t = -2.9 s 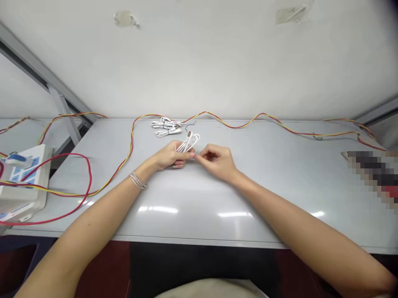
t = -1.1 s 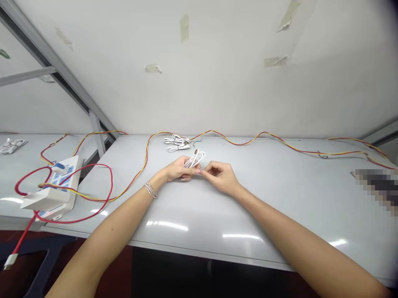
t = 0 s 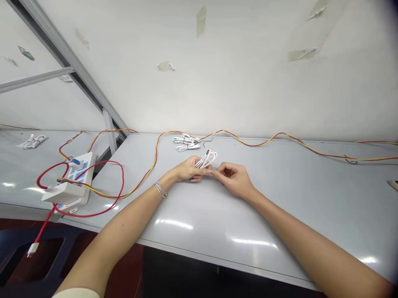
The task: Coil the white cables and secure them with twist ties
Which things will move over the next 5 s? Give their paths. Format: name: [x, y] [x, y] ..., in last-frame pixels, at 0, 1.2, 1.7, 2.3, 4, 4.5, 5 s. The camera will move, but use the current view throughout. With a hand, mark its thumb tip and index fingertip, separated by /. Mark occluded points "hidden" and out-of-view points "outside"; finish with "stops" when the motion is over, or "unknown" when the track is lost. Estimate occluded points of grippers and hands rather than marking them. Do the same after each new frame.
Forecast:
coiled white cable: [206, 160] [207, 159] [208, 155] [215, 161] [208, 158] [209, 157] [201, 149]
left hand: [214, 174]/[207, 173] [215, 172]/[209, 174] [210, 156]/[218, 159] [217, 165]/[214, 159] [217, 164]/[213, 160] [216, 163]/[213, 158] [208, 152]/[205, 149]
right hand: [212, 172]/[219, 178] [212, 170]/[219, 180] [217, 167]/[218, 159] [221, 162]/[220, 160] unknown

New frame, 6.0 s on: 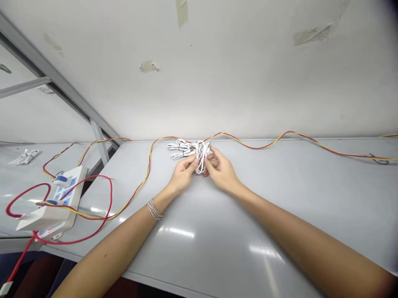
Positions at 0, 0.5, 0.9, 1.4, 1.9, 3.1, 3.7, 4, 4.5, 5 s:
coiled white cable: [201, 157] [202, 157] [202, 161] [189, 151] [190, 151] [191, 152] [196, 156] [197, 158] stops
black twist tie: [201, 149] [201, 149] [201, 149] [201, 149] [201, 149] [201, 160] stops
left hand: [202, 160]/[208, 158] [202, 162]/[203, 154] [207, 170]/[207, 165] [193, 156]/[194, 156] [192, 155]/[191, 159] [194, 155]/[193, 159] [196, 157]/[198, 154] [198, 159]/[200, 155] [201, 159]/[195, 157] [204, 162]/[197, 156]
right hand: [203, 160]/[203, 148] [202, 157]/[198, 158] [198, 162]/[202, 157] [208, 160]/[205, 148] [206, 164]/[202, 153] [203, 167]/[204, 161] [202, 159]/[204, 163] [200, 161]/[202, 163] [203, 159]/[207, 156] [202, 160]/[206, 153]

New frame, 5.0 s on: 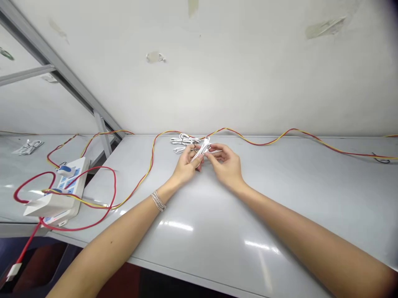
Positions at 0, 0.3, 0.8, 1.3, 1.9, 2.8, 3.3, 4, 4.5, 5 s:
coiled white cable: [202, 151] [203, 151] [206, 152] [205, 152] [205, 154] [209, 160] [210, 158] [200, 150] stops
left hand: [207, 154]/[200, 149] [209, 156]/[202, 151] [211, 158]/[205, 152] [210, 158]/[204, 153] [210, 158]/[205, 153] [216, 166]/[209, 155] [208, 161]/[210, 158] [199, 153]/[201, 150] [198, 153]/[201, 147] [200, 155]/[200, 146]
right hand: [205, 152]/[209, 147] [206, 152]/[213, 149] [212, 148]/[219, 144] [210, 148]/[211, 141] [210, 150]/[211, 146] [211, 149]/[214, 154] [208, 146]/[213, 155] [200, 158]/[203, 159] [200, 160]/[201, 161] [205, 162]/[198, 153]

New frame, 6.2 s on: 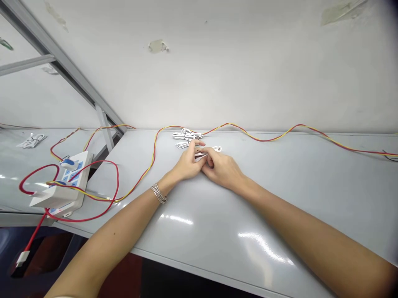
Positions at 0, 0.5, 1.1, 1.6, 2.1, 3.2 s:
left hand: [208, 159]/[205, 147] [206, 154]/[205, 145] [205, 156]/[206, 145] [209, 155]/[201, 154] [207, 154]/[200, 152] [209, 155]/[206, 150]
right hand: [205, 165]/[200, 152] [206, 162]/[201, 154] [205, 160]/[200, 154] [205, 154]/[205, 155] [210, 154]/[206, 155] [210, 153]/[208, 152]

